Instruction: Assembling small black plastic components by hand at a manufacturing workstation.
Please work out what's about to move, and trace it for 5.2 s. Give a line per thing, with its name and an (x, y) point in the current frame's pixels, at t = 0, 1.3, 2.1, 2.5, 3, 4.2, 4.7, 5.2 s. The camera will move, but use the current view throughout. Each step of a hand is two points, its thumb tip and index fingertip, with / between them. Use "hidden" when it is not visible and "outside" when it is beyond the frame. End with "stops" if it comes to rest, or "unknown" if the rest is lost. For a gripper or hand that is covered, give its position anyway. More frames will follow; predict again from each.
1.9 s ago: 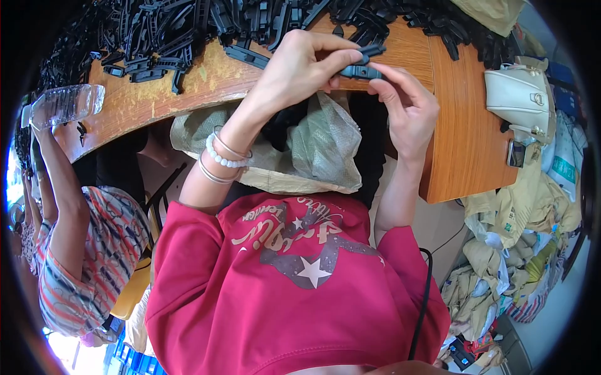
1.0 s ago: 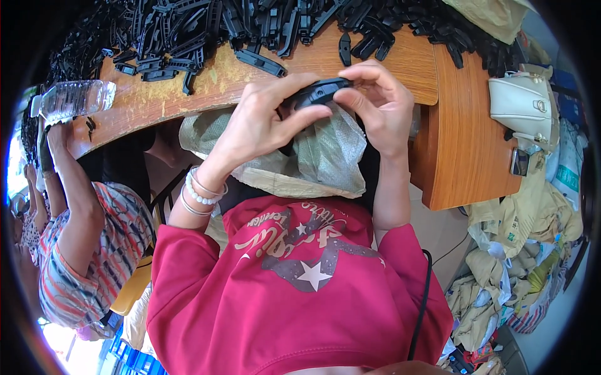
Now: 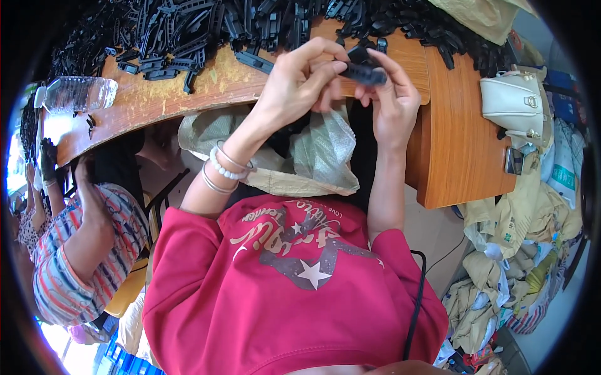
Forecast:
long black plastic lever: (346, 66) (328, 93) hidden hidden hidden hidden hidden hidden
short black plastic cover: (369, 76) (326, 110) hidden hidden hidden hidden hidden hidden
long black plastic lever: (254, 61) (254, 61) (260, 68) (260, 63) (299, 77) hidden hidden hidden
short black plastic cover: hidden (335, 53) (343, 57) (333, 63) (310, 90) hidden hidden hidden
long black plastic lever: hidden hidden hidden hidden hidden (285, 48) (318, 71) (315, 89)
short black plastic cover: hidden hidden hidden hidden (359, 55) (359, 63) (326, 91) (312, 100)
left hand: (342, 70)/(346, 64) (316, 122)/(330, 82) (265, 82)/(273, 59) (269, 74)/(259, 67) (311, 105)/(307, 71) (290, 73)/(291, 67) (309, 82)/(317, 71) (309, 116)/(306, 89)
right hand: (377, 68)/(367, 52) (331, 117)/(342, 99) (355, 58)/(341, 44) (336, 73)/(338, 58) (327, 98)/(333, 81) (356, 67)/(360, 50) (336, 92)/(336, 86) (322, 102)/(333, 80)

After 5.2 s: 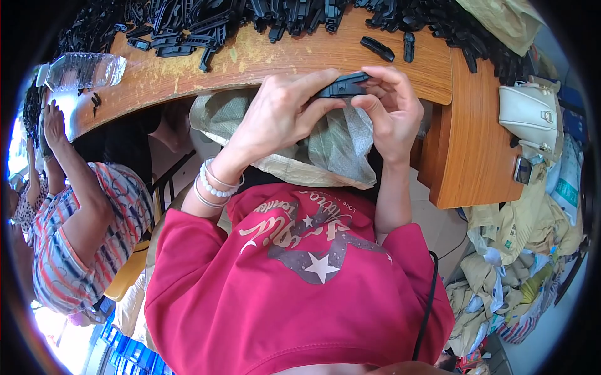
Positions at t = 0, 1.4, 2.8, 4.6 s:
short black plastic cover: (377, 49) (368, 67) hidden hidden
short black plastic cover: (408, 47) (408, 47) (399, 60) hidden
left hand: (335, 106)/(334, 77) (351, 65)/(350, 44) outside (309, 107)/(317, 70)
right hand: (351, 93)/(363, 71) (366, 76)/(370, 63) (410, 66)/(408, 56) (363, 68)/(368, 54)

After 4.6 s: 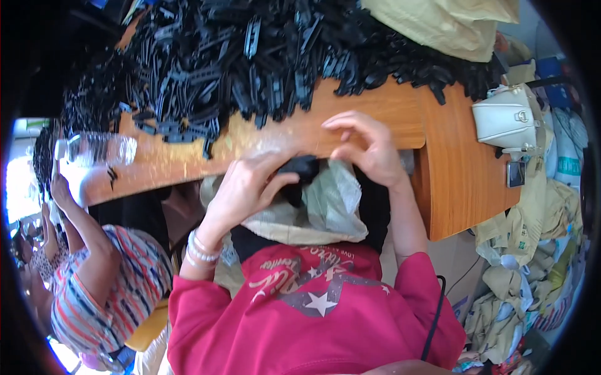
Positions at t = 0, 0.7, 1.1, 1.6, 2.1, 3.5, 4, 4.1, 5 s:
white handbag: (505, 122) (505, 122) (505, 122) (505, 123) (505, 134) (516, 160) stops
left hand: (298, 181)/(299, 148) (356, 134)/(372, 119) (352, 136)/(366, 118) (352, 143)/(365, 123) (352, 139)/(363, 119) (360, 149)/(368, 124) (399, 149)/(413, 117) (410, 155)/(421, 116) (400, 129)/(411, 108)
right hand: (338, 138)/(341, 124) (341, 40)/(349, 19) (408, 51)/(411, 36) (514, 136)/(534, 136) (524, 151)/(531, 153) (462, 83)/(476, 78) (451, 59)/(457, 59) (452, 60)/(458, 60) (446, 75)/(443, 65)

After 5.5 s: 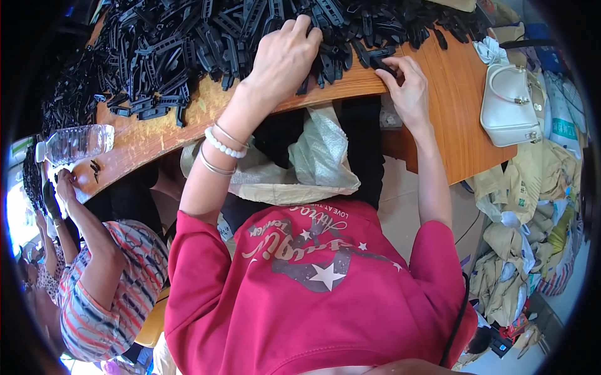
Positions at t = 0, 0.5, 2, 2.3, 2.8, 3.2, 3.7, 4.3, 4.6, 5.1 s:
long black plastic lever: hidden (309, 54) (303, 111) (290, 133) hidden hidden hidden hidden hidden hidden
short black plastic cover: (383, 66) (361, 78) (306, 119) (291, 142) hidden hidden hidden hidden hidden hidden
long black plastic lever: hidden hidden hidden hidden (302, 50) (303, 62) (305, 81) (312, 103) hidden hidden
short black plastic cover: hidden hidden hidden hidden (378, 57) (345, 79) (313, 98) (311, 114) hidden hidden
short black plastic cover: hidden hidden hidden hidden hidden hidden hidden hidden (360, 53) (380, 71)
left hand: (303, 46)/(315, 33) (301, 59)/(295, 53) (310, 134)/(304, 103) (304, 115)/(290, 95) (304, 55)/(292, 51) (299, 72)/(302, 56) (313, 111)/(305, 78) (324, 125)/(319, 97) (313, 117)/(309, 86) (301, 88)/(284, 85)
right hand: (381, 70)/(387, 63) (369, 83)/(359, 66) (315, 121)/(321, 100) (381, 70)/(379, 60) (377, 62)/(378, 50) (351, 82)/(347, 62) (326, 97)/(325, 88) (322, 109)/(329, 89) (374, 58)/(364, 44) (373, 67)/(379, 54)

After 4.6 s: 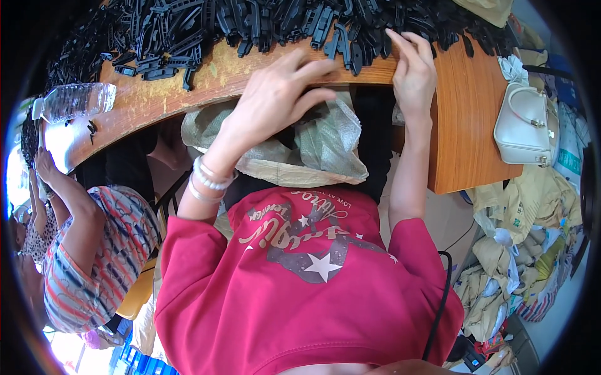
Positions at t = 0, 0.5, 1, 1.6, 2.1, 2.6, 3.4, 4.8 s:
long black plastic lever: hidden (319, 50) (342, 54) (334, 70) hidden hidden hidden hidden
short black plastic cover: (386, 43) (404, 64) (351, 74) (333, 81) hidden hidden hidden hidden
short black plastic cover: hidden hidden hidden hidden (358, 58) (364, 59) (334, 80) hidden
left hand: (331, 98)/(331, 65) (321, 67)/(305, 61) (329, 61)/(339, 62) (329, 94)/(330, 65) (313, 58)/(314, 46) (326, 44)/(314, 39) (323, 61)/(329, 69) (341, 63)/(332, 57)
right hand: (399, 51)/(392, 35) (396, 60)/(404, 47) (362, 83)/(364, 61) (345, 86)/(352, 61) (352, 68)/(364, 53) (363, 63)/(371, 47) (348, 85)/(347, 71) (387, 63)/(390, 53)

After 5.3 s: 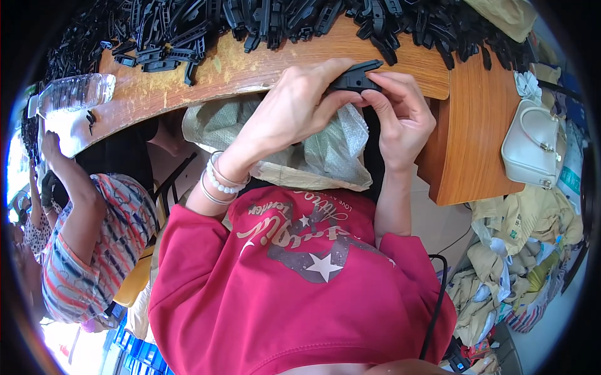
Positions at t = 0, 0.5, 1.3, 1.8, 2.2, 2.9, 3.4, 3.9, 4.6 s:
long black plastic lever: (357, 69) (316, 94) hidden hidden hidden hidden hidden hidden hidden
short black plastic cover: (355, 83) (315, 103) hidden hidden hidden hidden hidden hidden hidden
long black plastic lever: hidden hidden (340, 59) (341, 75) (311, 89) hidden hidden hidden hidden
short black plastic cover: hidden hidden (367, 91) (340, 89) (312, 100) hidden hidden hidden hidden
long black plastic lever: hidden hidden hidden hidden hidden (318, 6) (358, 53) (360, 71) hidden
short black plastic cover: hidden hidden hidden hidden hidden (383, 66) (360, 77) (356, 81) hidden
left hand: (352, 95)/(355, 69) (327, 116)/(320, 84) (334, 60)/(333, 49) (338, 98)/(342, 69) (311, 114)/(308, 89) (318, 17)/outside (343, 63)/(346, 63) (350, 96)/(347, 67) outside
right hand: (363, 92)/(371, 72) (372, 72)/(381, 66) (378, 97)/(375, 83) (352, 85)/(363, 65) (328, 104)/(334, 78) (386, 60)/(387, 44) (372, 85)/(373, 68) (359, 89)/(378, 63) (389, 42)/(395, 44)

